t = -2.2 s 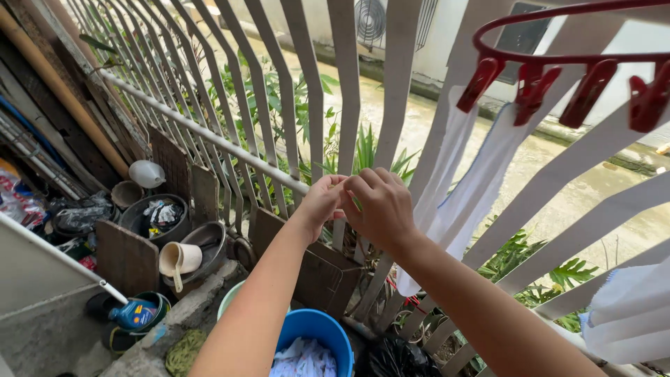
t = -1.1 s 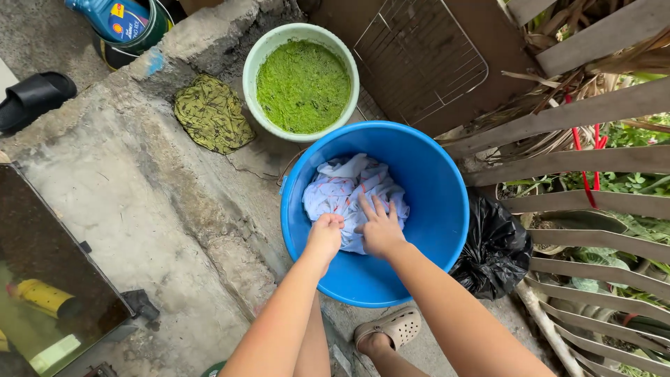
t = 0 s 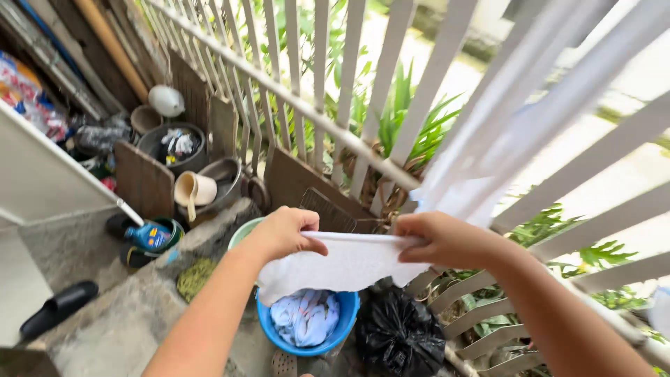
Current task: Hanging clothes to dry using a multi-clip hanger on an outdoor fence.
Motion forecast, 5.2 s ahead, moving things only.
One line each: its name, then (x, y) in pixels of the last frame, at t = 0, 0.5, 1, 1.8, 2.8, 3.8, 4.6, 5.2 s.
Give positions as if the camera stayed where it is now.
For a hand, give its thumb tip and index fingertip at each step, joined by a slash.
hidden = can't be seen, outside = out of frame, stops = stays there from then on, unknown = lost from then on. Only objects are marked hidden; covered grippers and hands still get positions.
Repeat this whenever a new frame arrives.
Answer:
white terry cloth: (340, 262) (594, 198) outside outside outside outside outside outside
left hand: (324, 250)/(301, 238) (437, 42)/(438, 70) outside outside outside outside outside (366, 250)/(368, 248)
right hand: (402, 257)/(412, 248) outside outside outside outside outside outside (357, 235)/(357, 230)

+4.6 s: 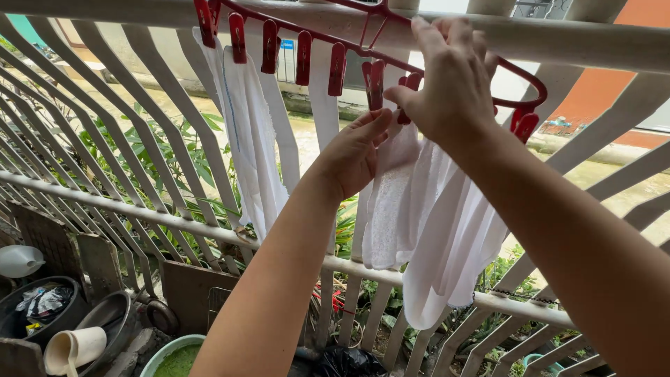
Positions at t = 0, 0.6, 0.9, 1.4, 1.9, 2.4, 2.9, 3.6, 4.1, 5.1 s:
red multi-clip hanger: (374, 34) hidden hidden hidden hidden hidden hidden (379, 27) (392, 40) (406, 45)
white cloth with orange stripes: hidden hidden hidden hidden outside (208, 346) (216, 287) (267, 233) (297, 236) (338, 199)
left hand: (387, 114)/(402, 112) (242, 331)/(249, 327) outside outside outside (194, 348)/(190, 350) (199, 257)/(181, 257) (155, 176)/(173, 166) (301, 119)/(302, 126) (330, 93)/(331, 96)
right hand: (385, 96)/(404, 50) (219, 323)/(220, 318) (242, 376)/(243, 374) outside outside (214, 328)/(205, 321) (253, 234)/(275, 216) (337, 159)/(315, 143) (310, 35)/(311, 25) (321, 68)/(331, 60)

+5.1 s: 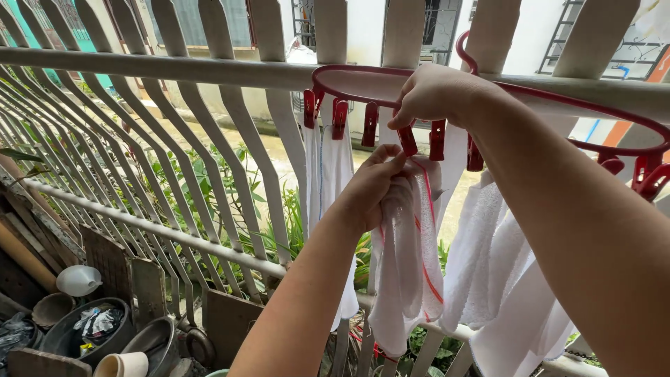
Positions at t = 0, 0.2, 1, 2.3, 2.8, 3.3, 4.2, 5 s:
red multi-clip hanger: (476, 105) (475, 104) (468, 98) (470, 105) (470, 104) (476, 105) (456, 44) (457, 97)
white cloth with orange stripes: (408, 251) (399, 245) (387, 240) (375, 229) (391, 224) (378, 220) (371, 204) (381, 224)
left hand: (403, 150)/(402, 152) (400, 152)/(401, 153) (373, 156)/(378, 149) (352, 144)/(348, 139) (352, 137)/(361, 132) (360, 139)/(362, 140) (363, 79)/(357, 77) (366, 132)/(367, 121)
right hand: (394, 127)/(401, 118) (392, 126)/(400, 117) (361, 133)/(379, 116) (372, 123)/(374, 117) (373, 126)/(372, 119) (406, 105)/(415, 94) (486, 77)/(492, 19) (489, 131)/(495, 84)

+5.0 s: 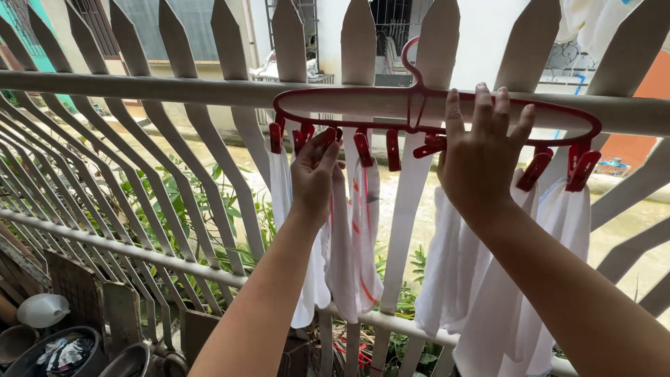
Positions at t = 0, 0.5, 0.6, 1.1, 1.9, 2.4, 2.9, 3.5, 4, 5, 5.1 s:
red multi-clip hanger: (419, 109) (383, 139) stops
white cloth with orange stripes: (353, 236) (354, 209) stops
left hand: (334, 145)/(335, 134) (295, 282)/(291, 272) (270, 322)/(267, 316) outside outside outside outside outside outside outside outside
right hand: (451, 141)/(452, 97) (318, 286)/(299, 274) (297, 319)/(279, 307) outside outside outside outside outside outside outside outside

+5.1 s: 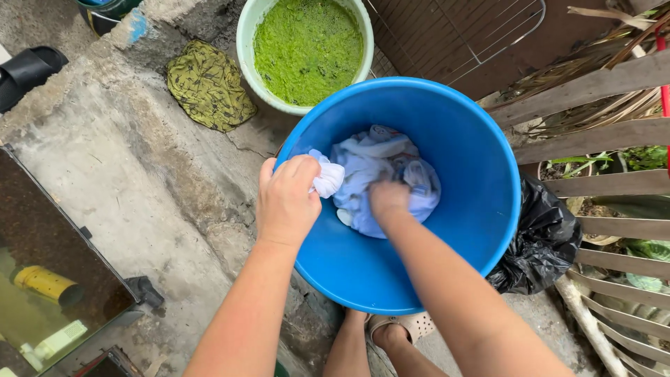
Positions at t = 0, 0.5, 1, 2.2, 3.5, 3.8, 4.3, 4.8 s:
plain white thin cloth: (326, 175) (344, 170) (349, 174) (657, 306) hidden hidden hidden hidden
bundle of pale blue laundry: (385, 178) (379, 174) (388, 178) (425, 261) stops
left hand: (314, 188)/(316, 173) (331, 183)/(335, 168) (333, 182)/(339, 168) outside/(591, 179) unknown
right hand: (378, 191)/(376, 191) (407, 172)/(407, 156) (427, 159)/(414, 149) outside unknown

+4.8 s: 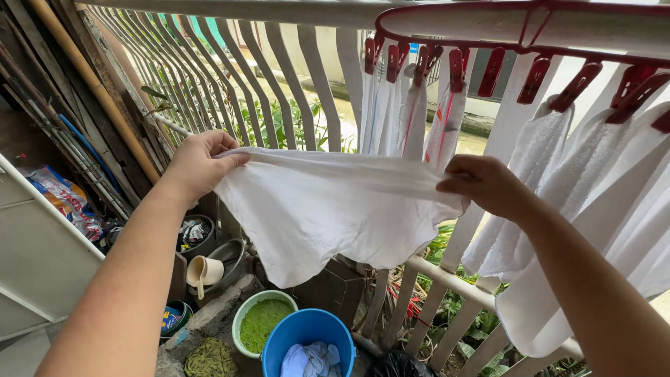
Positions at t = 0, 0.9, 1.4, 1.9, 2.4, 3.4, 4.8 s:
plain white thin cloth: (330, 209) (383, 247) (436, 232) (456, 211) (475, 218) (472, 221) (450, 210)
left hand: (245, 159)/(236, 159) (351, 146)/(356, 147) (484, 178)/(479, 185) (520, 132)/(517, 136) (508, 116)/(512, 115) (516, 110)/(520, 106) (478, 96)/(481, 99)
right hand: (448, 181)/(453, 184) (483, 187)/(473, 178) (523, 122)/(524, 119) (533, 84)/(542, 67) (525, 80)/(530, 65) (519, 91)/(531, 76) (511, 63)/(499, 67)

